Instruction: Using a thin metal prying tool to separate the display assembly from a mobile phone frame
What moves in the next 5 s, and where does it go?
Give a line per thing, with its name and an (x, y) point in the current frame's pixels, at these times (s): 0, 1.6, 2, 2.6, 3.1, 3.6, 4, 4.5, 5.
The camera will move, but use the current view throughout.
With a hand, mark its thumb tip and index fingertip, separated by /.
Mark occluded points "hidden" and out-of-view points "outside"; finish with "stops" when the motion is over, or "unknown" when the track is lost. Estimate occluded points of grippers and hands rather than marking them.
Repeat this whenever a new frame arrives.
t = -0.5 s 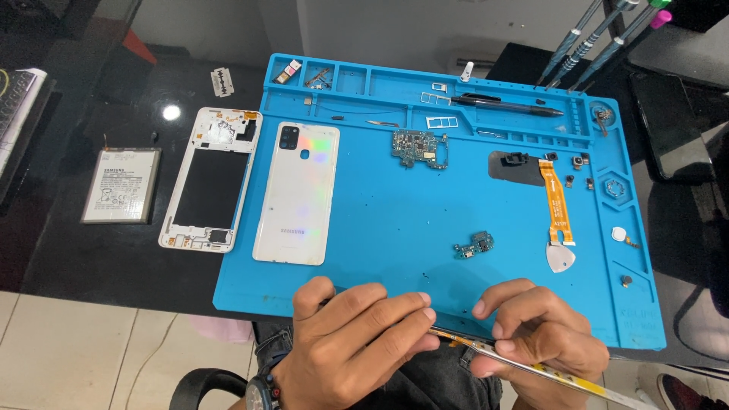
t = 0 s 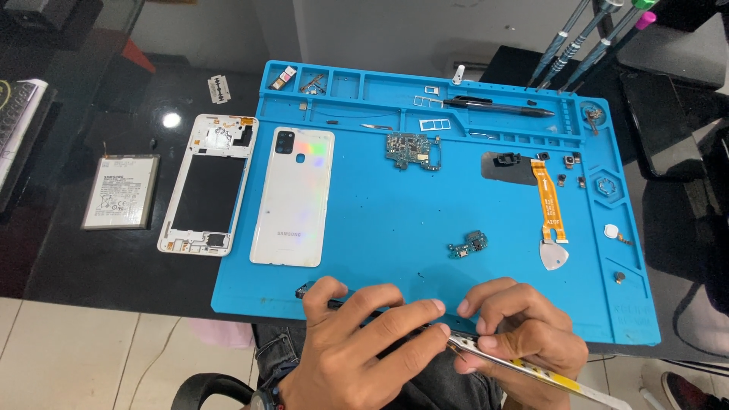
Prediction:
black phone display and frame assembly: (416, 326) (404, 307) (407, 317) hidden hidden (335, 368) (394, 361) (432, 329) (428, 357)
metal tweezers with yellow tape: (533, 370) (506, 349) (519, 352) outside (700, 248) (661, 245) stops
left hand: (432, 353)/(448, 335) (391, 199)/(401, 173) (376, 326)/(385, 292) unknown
right hand: (455, 362)/(487, 350) (448, 327)/(457, 311) (459, 339)/(465, 313) outside (679, 251)/(709, 200) (728, 244)/outside outside outside/(457, 389) outside

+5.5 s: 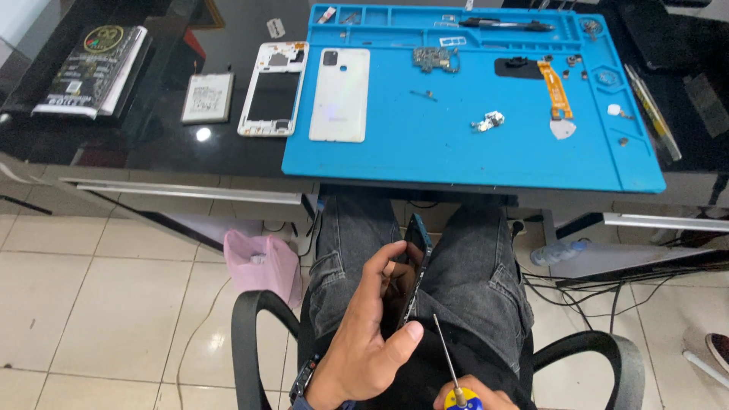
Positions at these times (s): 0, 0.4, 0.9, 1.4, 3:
black phone display and frame assembly: (412, 271) (407, 349) (399, 327) (396, 306) (385, 280)
blue and yellow tool with thin metal shaft: (461, 399) outside outside outside (425, 407)
left hand: (416, 320)/(402, 245) outside/(398, 309) (415, 387)/(394, 288) (396, 366)/(396, 270) (398, 334)/(386, 247)
right hand: (441, 400)/(436, 409) outside outside outside (418, 402)/(410, 404)

